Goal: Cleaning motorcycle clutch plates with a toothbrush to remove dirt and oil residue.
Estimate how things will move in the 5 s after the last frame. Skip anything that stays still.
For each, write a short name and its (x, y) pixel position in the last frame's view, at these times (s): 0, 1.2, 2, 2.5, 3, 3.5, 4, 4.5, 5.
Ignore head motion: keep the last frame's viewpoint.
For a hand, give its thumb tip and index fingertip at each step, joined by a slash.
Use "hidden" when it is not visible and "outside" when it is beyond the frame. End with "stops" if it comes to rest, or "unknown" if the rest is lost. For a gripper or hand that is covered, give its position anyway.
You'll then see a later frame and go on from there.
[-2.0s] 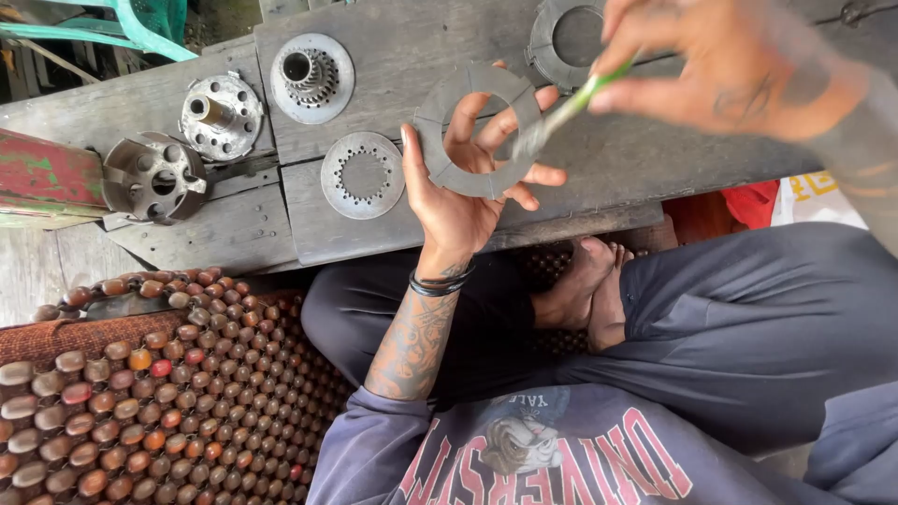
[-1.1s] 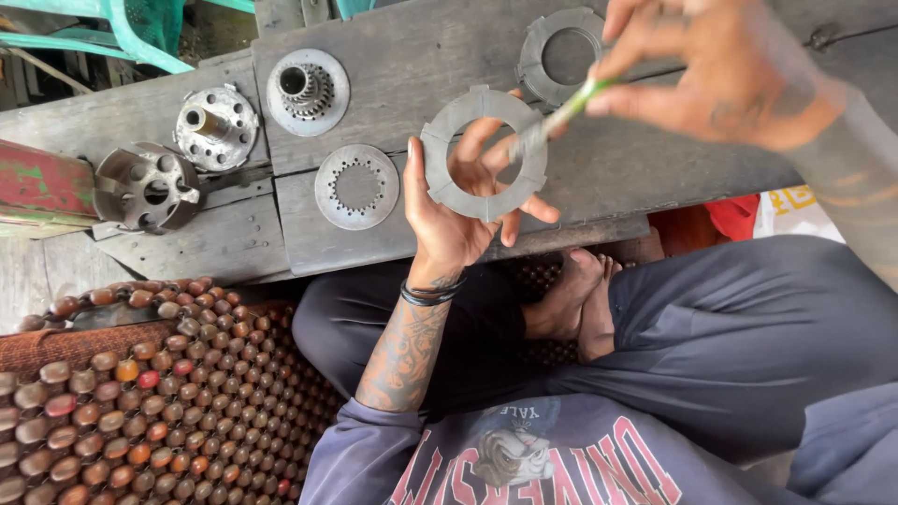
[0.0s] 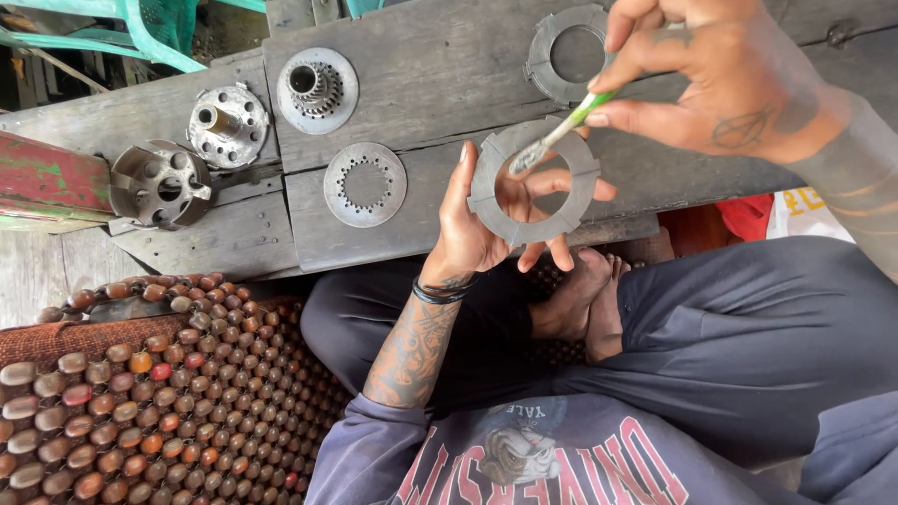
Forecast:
green and white toothbrush: (586, 107) (579, 93) (551, 139) (553, 156) (561, 168) (562, 166) (568, 168) (569, 172) (611, 141)
grey tabbed clutch plate ring: (533, 182) (551, 191) (544, 187) (545, 184) (550, 185) (539, 179) (524, 171) (525, 172) (508, 164)
left hand: (462, 145)/(573, 138) (478, 149)/(601, 146) (469, 153)/(580, 139) (474, 154)/(581, 142) (485, 156)/(585, 147) (470, 153)/(557, 139) (450, 149)/(543, 137) (451, 147)/(544, 136) (434, 140)/(532, 107)
right hand: (598, 119)/(602, 93) (593, 103)/(598, 68) (563, 159)/(568, 142) (562, 170)/(560, 161) (583, 178)/(573, 167) (581, 183)/(578, 164) (581, 176)/(575, 171) (586, 179)/(582, 174) (633, 153)/(624, 132)

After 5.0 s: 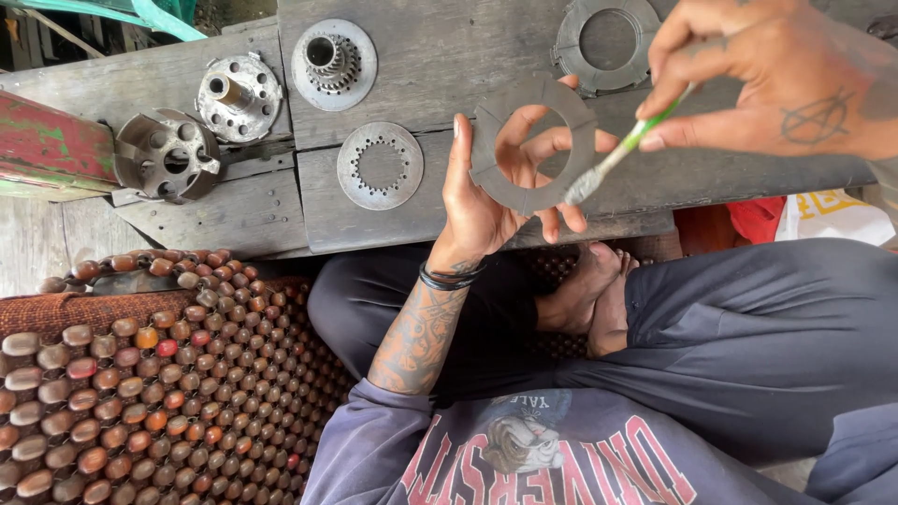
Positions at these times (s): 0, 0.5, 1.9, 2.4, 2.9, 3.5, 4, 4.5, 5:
green and white toothbrush: (643, 128) (654, 112) (655, 63) (628, 75) (629, 72) (598, 110) (599, 130) (617, 111) (681, 29)
grey tabbed clutch plate ring: (533, 146) (524, 142) (563, 170) (575, 175) (582, 177) (577, 167) (565, 150) (533, 130) (542, 155)
left hand: (458, 116)/(562, 87) (444, 117)/(553, 78) (495, 122)/(614, 125) (505, 128)/(625, 135) (518, 128)/(631, 139) (511, 125)/(619, 120) (497, 121)/(583, 119) (465, 112)/(553, 86) (556, 208)/(558, 102)
right hand: (665, 142)/(657, 119) (671, 127)/(669, 106) (672, 73)/(678, 37) (643, 98)/(646, 62) (648, 90)/(647, 56) (613, 129)/(612, 111) (614, 153)/(612, 132) (626, 131)/(630, 109) (678, 51)/(686, 18)

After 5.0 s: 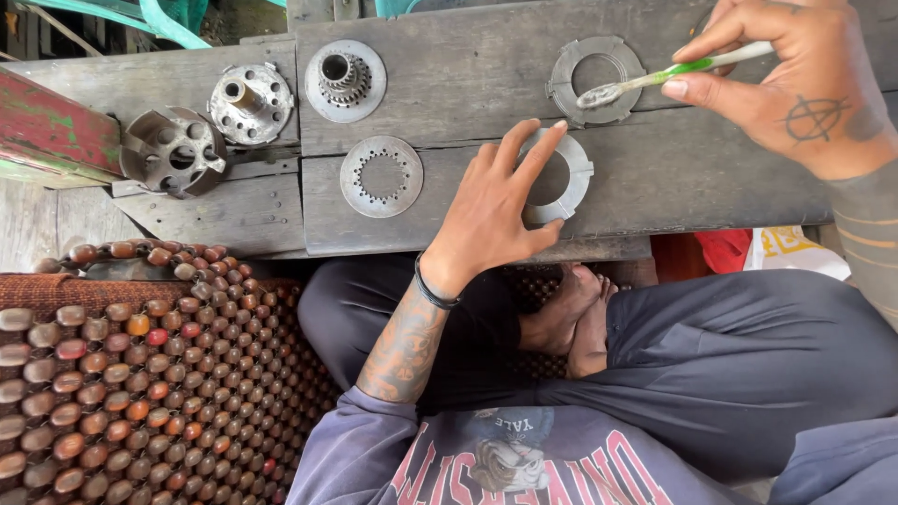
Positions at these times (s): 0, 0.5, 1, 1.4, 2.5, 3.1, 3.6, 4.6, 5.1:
green and white toothbrush: (676, 72) (623, 152) (621, 126) (623, 134) (586, 168) (564, 176) (565, 168) (567, 140) (592, 145)
grey tabbed clutch plate ring: (544, 175) (526, 174) (525, 175) (525, 175) (526, 182) (526, 183) (527, 186) (541, 195) (539, 192)
left hand: (554, 226)/(562, 128) (528, 226)/(534, 117) (521, 225)/(533, 117) (518, 223)/(532, 117) (477, 180)/(507, 99) (479, 172)/(506, 100) (480, 174)/(506, 101) (504, 143)/(514, 96) (511, 142)/(513, 95)
right hand: (673, 91)/(681, 62) (620, 177)/(613, 159) (625, 141)/(627, 120) (615, 160)/(614, 146) (589, 187)/(591, 179) (564, 187)/(565, 184) (567, 182)/(568, 175) (565, 150)/(574, 140) (599, 155)/(597, 138)

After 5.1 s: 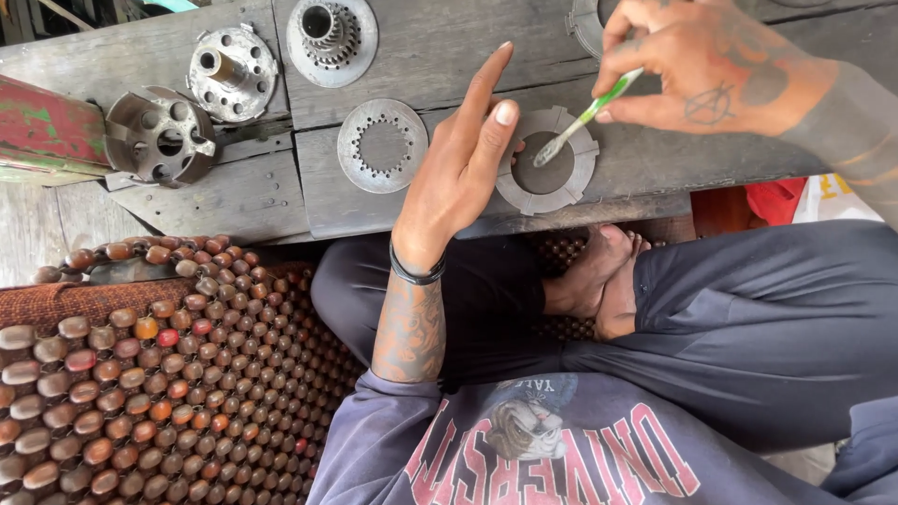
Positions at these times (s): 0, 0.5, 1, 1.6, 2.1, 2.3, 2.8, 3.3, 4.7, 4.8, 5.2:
green and white toothbrush: (603, 101) (626, 64) (652, 79) (640, 103) (605, 137) (600, 138) (591, 153) (567, 127) (673, 82) (680, 71) (709, 74)
grey tabbed clutch plate ring: (544, 161) (546, 159) (542, 160) (540, 161) (546, 158) (549, 166) (560, 164) (564, 165) (534, 173) (527, 179) (520, 178)
left hand: (509, 107)/(510, 49) (509, 157)/(513, 62) (508, 157)/(514, 65) (509, 158)/(513, 65) (508, 155)/(515, 60) (515, 153)/(517, 61) (519, 152)/(522, 59) (498, 139)/(515, 53) (512, 153)/(514, 69) (515, 153)/(520, 73) (502, 138)/(522, 95)
right hand: (611, 112)/(609, 92) (635, 73)/(630, 54) (665, 90)/(659, 75) (654, 117)/(645, 95) (612, 161)/(614, 148) (607, 157)/(608, 146) (595, 170)/(592, 161) (562, 143)/(567, 138) (665, 102)/(659, 85) (673, 96)/(670, 72) (697, 98)/(695, 76)

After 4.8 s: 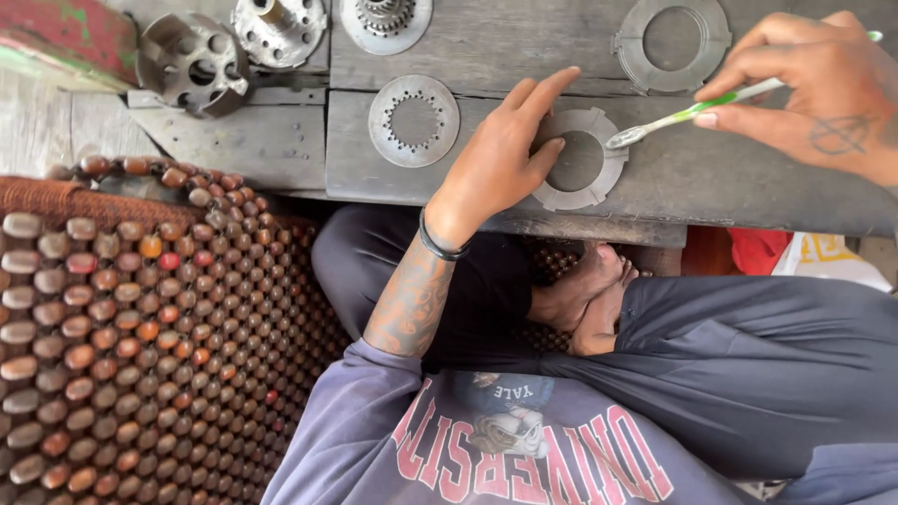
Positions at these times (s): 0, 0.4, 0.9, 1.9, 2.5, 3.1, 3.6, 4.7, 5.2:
green and white toothbrush: (718, 102) (745, 108) (751, 127) (772, 137) (800, 81) (777, 85) (795, 84) outside (635, 36)
grey tabbed clutch plate ring: (574, 160) (562, 144) (398, 113) (392, 105) (402, 85) stops
grey tabbed clutch plate ring: (672, 39) (672, 39) (672, 39) (672, 39) (672, 39) (619, 7) outside (582, 79) (572, 97)
left hand: (554, 149)/(576, 73) (547, 131)/(575, 92) (379, 86)/(369, 61) (374, 93)/(370, 77) (438, 42)/outside (605, 61)/outside outside (517, 118)/(595, 22) (501, 106)/(588, 22)
right hand: (709, 124)/(709, 102) (731, 129)/(732, 108) (744, 145)/(741, 126) (769, 153)/(768, 131) (792, 97)/(793, 73) (767, 101)/(768, 79) (783, 100)/(784, 77) outside (624, 65)/(618, 44)

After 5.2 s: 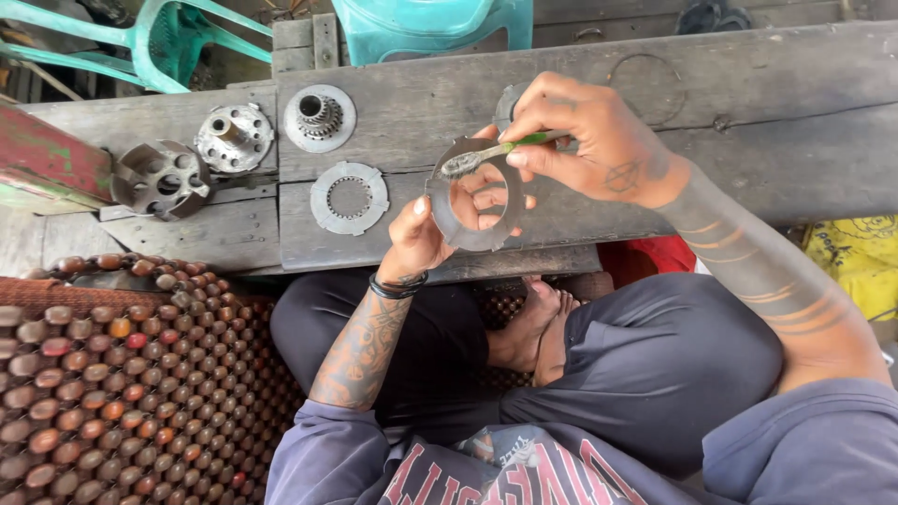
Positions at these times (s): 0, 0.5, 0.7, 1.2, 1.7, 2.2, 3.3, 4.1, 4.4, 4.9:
green and white toothbrush: (522, 142) (502, 175) (520, 142) (532, 147) (562, 109) (544, 138) (559, 143) (566, 146) (563, 144) (544, 152)
grey tabbed clutch plate ring: (476, 195) (475, 197) (473, 198) (477, 185) (474, 198) (476, 198) (469, 192) (460, 174) (451, 162) (444, 163)
left hand: (428, 201)/(490, 129) (414, 194)/(495, 150) (413, 196)/(499, 158) (432, 205)/(491, 128) (421, 217)/(497, 134) (423, 201)/(507, 145) (417, 180)/(484, 161) (411, 154)/(493, 139) (399, 152)/(465, 134) (395, 177)/(457, 108)
right hand: (519, 162)/(511, 148) (498, 183)/(490, 178) (513, 156)/(512, 145) (525, 162)/(527, 149) (552, 120)/(561, 108) (540, 151)/(539, 135) (558, 159)/(554, 143) (561, 158)/(553, 145) (557, 157)/(550, 143) (545, 168)/(536, 155)

